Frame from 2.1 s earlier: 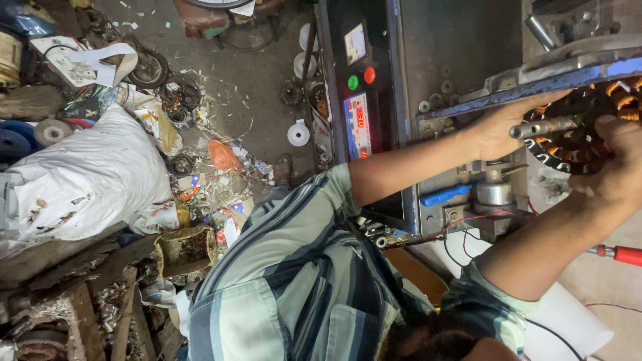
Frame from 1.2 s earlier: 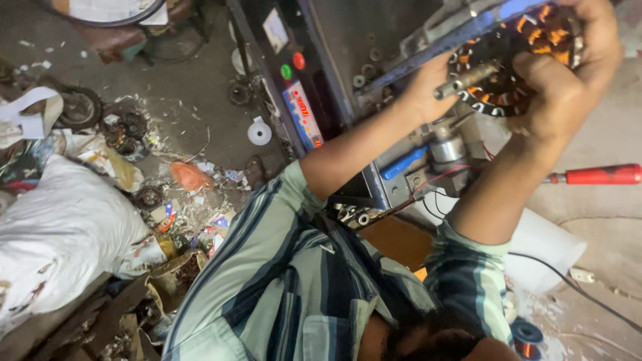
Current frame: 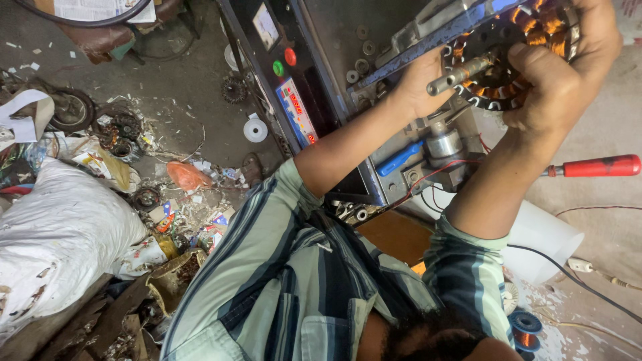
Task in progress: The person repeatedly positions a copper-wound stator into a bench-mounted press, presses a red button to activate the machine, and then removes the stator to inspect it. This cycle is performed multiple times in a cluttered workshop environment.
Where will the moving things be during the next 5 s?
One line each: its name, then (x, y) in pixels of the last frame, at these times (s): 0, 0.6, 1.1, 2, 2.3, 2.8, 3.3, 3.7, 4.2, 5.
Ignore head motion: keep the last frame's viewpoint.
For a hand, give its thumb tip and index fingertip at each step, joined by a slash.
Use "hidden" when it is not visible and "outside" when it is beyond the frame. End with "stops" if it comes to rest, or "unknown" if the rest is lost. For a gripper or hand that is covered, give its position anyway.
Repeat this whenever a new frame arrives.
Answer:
copper-wound stator with steel shaft: (510, 54) (509, 56) (509, 54) (508, 53) (505, 51) (491, 53) (489, 54) (503, 53) (503, 53) (523, 59)
left hand: (448, 33)/(470, 33) (448, 35)/(471, 35) (446, 37)/(468, 39) (447, 36)/(468, 36) (440, 37)/(459, 35) (442, 40)/(458, 36) (438, 37)/(453, 34) (435, 39)/(453, 36) (436, 35)/(461, 30) unknown
right hand: (523, 53)/(541, 9) (522, 57)/(543, 6) (523, 53)/(541, 6) (524, 54)/(538, 8) (518, 59)/(517, 27) (508, 58)/(497, 52) (507, 57)/(497, 52) (514, 60)/(534, 10) (517, 55)/(542, 9) (526, 55)/outside

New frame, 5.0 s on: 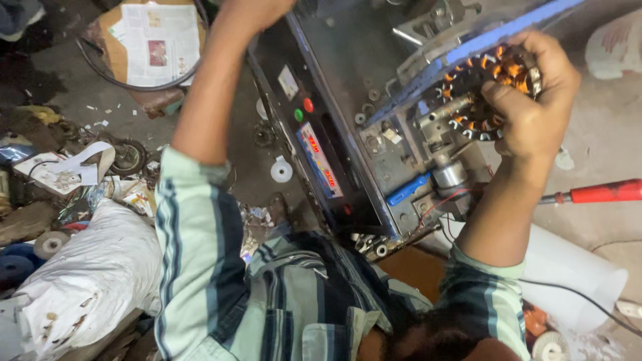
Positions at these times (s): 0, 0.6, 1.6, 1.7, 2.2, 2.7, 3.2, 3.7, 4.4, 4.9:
copper-wound stator with steel shaft: (490, 92) (492, 91) (493, 91) (493, 90) (485, 89) (478, 119) (478, 131) (479, 130) (482, 128) (473, 125)
right hand: (492, 89)/(511, 46) (496, 89)/(513, 51) (497, 90)/(514, 48) (499, 90)/(518, 47) (493, 94)/(512, 49) (471, 141)/(507, 117) (467, 150)/(489, 117) (467, 150)/(488, 118) (469, 150)/(496, 118) (474, 142)/(502, 107)

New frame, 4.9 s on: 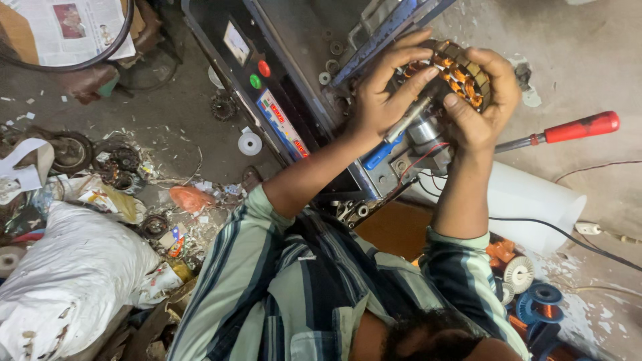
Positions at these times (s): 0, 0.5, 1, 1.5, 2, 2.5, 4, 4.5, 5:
copper-wound stator with steel shaft: (446, 78) (447, 57) (465, 45) (472, 42) (473, 43) (483, 43) hidden hidden (457, 63)
left hand: (432, 74)/(428, 53) (425, 51)/(424, 36) (410, 40)/(424, 30) (419, 30)/(436, 23) (414, 33)/(432, 23) (414, 38)/(433, 38) (240, 92)/(237, 91) (240, 101)/(236, 98) (301, 102)/(298, 101)
right hand: (448, 99)/(477, 52) (434, 74)/(470, 29) (469, 42)/outside (471, 36)/(486, 2) (468, 26)/(485, 19) (477, 35)/(492, 20) unknown

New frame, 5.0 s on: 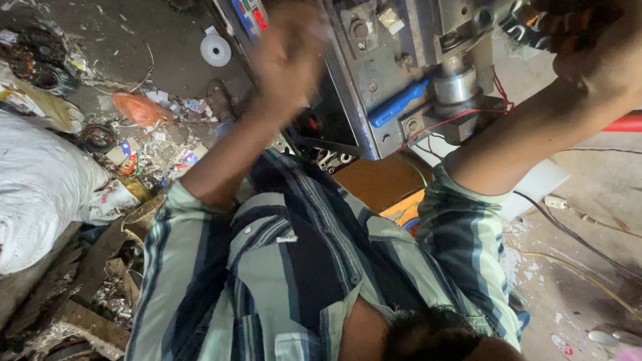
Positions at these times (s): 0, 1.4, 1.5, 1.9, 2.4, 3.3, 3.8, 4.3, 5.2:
copper-wound stator with steel shaft: (554, 20) (532, 9) (529, 5) (530, 4) (534, 1) (537, 9) (533, 10) (558, 9) (570, 9)
left hand: (316, 34)/(311, 31) outside outside outside outside outside outside (483, 29)/outside outside
right hand: outside outside outside outside outside outside/(535, 10) (542, 12)/(542, 0) (560, 19)/outside outside

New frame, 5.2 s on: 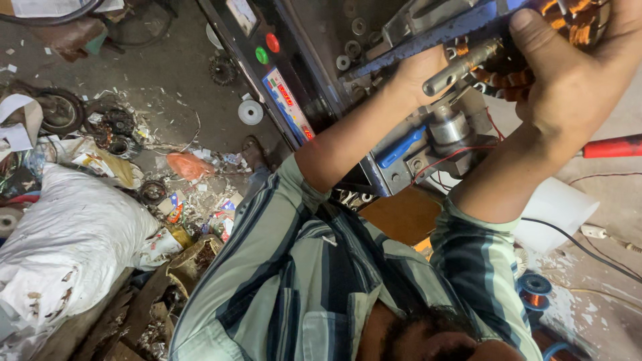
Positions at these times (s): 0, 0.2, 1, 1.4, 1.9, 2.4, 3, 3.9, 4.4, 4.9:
copper-wound stator with steel shaft: (522, 42) (519, 46) (525, 48) (523, 48) (524, 52) (523, 51) (523, 53) stops
left hand: (449, 12)/(477, 11) (451, 12)/(476, 15) (450, 22)/(483, 17) (450, 26)/(482, 23) (446, 21)/(479, 20) (451, 28)/(482, 25) (445, 33)/(478, 25) (440, 30)/(466, 20) (446, 31)/(478, 30) (446, 31)/(470, 30)
right hand: (523, 31)/outside (525, 39)/outside (529, 41)/(567, 5) (528, 44)/(560, 14) (528, 37)/(574, 10) (532, 31)/(540, 27) (531, 30)/(523, 47) (538, 29)/(550, 28) (536, 32)/(555, 15) (534, 32)/(561, 10)

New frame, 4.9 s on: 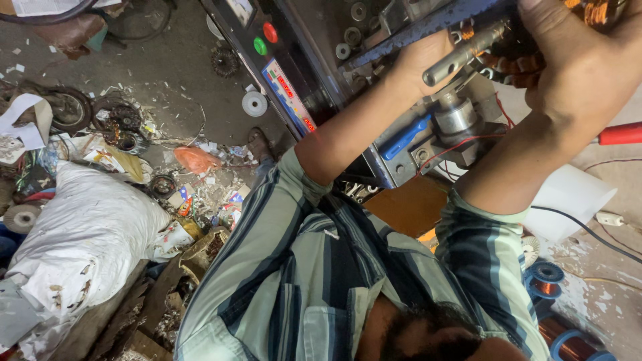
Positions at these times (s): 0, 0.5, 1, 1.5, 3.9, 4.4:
copper-wound stator with steel shaft: (526, 30) (530, 28) (529, 23) (530, 17) (558, 6) outside
left hand: (447, 7)/(474, 4) (450, 5)/outside outside outside outside (489, 33)/outside
right hand: (535, 3)/outside (543, 3)/outside (540, 9)/outside (534, 1)/outside outside outside

